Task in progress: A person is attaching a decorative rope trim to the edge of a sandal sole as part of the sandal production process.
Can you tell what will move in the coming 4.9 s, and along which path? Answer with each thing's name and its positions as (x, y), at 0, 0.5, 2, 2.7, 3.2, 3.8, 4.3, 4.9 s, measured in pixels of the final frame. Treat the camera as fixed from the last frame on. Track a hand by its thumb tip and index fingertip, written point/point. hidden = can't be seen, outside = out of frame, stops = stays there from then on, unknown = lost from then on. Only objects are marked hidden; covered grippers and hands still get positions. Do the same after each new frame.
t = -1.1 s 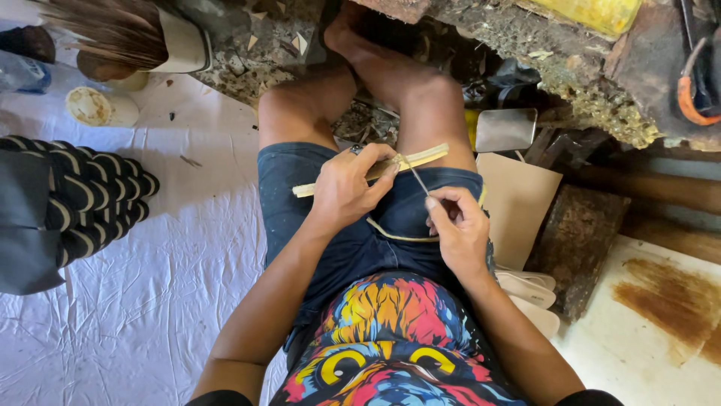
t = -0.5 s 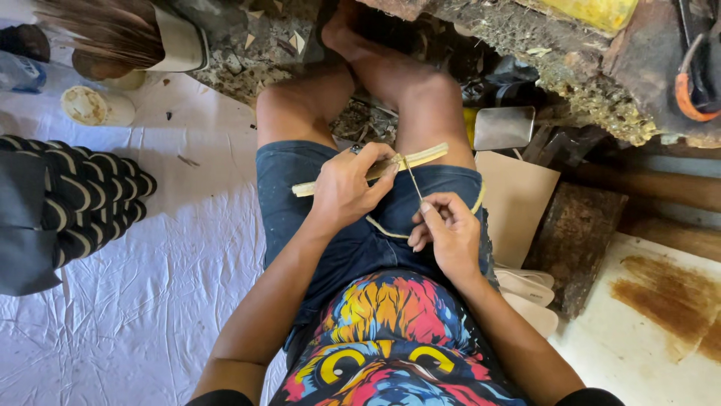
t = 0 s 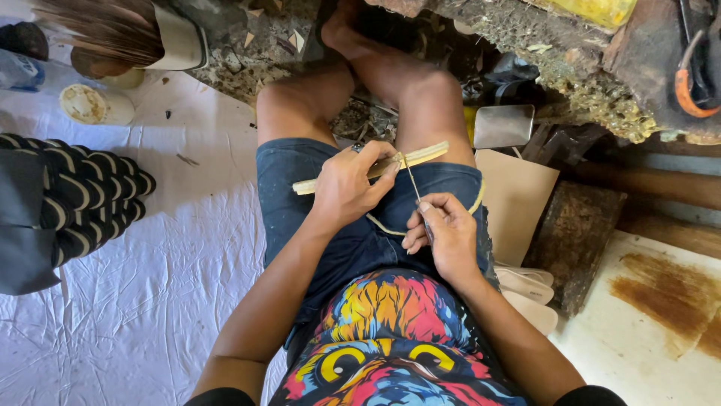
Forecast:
pale yellow fiber strap: (372, 168) (372, 171) (364, 147) (374, 189) (370, 193) (367, 194) (366, 195) (378, 197)
thin screwdriver with clear blue handle: (425, 219) (432, 225) (641, 4) hidden hidden hidden hidden hidden
left hand: (399, 167)/(393, 154) (401, 170)/(393, 157) (381, 178)/(356, 136) (366, 203)/(358, 181) (364, 205)/(354, 186) (364, 205)/(352, 186) (363, 207)/(352, 190) (377, 215)/(361, 191)
right hand: (422, 207)/(417, 204) (437, 220)/(424, 217) (363, 206)/(373, 137) (381, 189)/(379, 172) (376, 193)/(376, 199) (369, 199)/(369, 200) (363, 200)/(364, 197) (373, 201)/(373, 197)

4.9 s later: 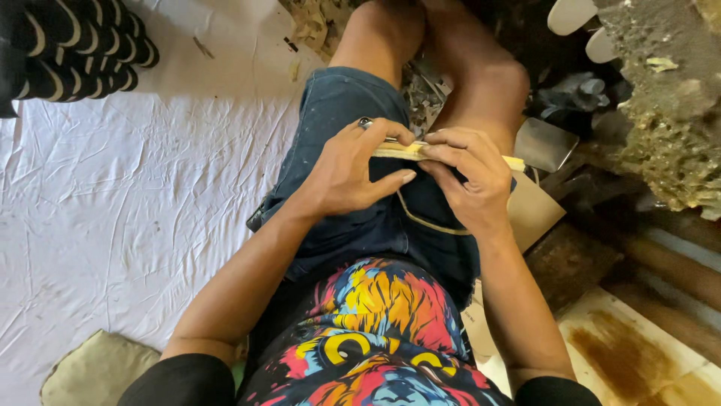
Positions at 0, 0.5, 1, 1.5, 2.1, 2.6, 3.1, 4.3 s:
pale yellow fiber strap: (426, 152) (421, 147) (418, 142) (422, 142) (419, 142) (414, 146) (410, 146) (422, 147)
left hand: (416, 172)/(410, 139) (410, 155)/(406, 136) (403, 151)/(401, 132) (411, 158)/(407, 134) (406, 153)/(403, 136) (401, 151)/(400, 137) (400, 151)/(399, 134) (406, 159)/(405, 143)
right hand: (418, 156)/(421, 150) (410, 148)/(412, 145) (408, 151)/(413, 137) (419, 152)/(426, 141) (419, 153)/(421, 145) (407, 143)/(414, 136) (409, 143)/(413, 134) (433, 148)/(442, 147)

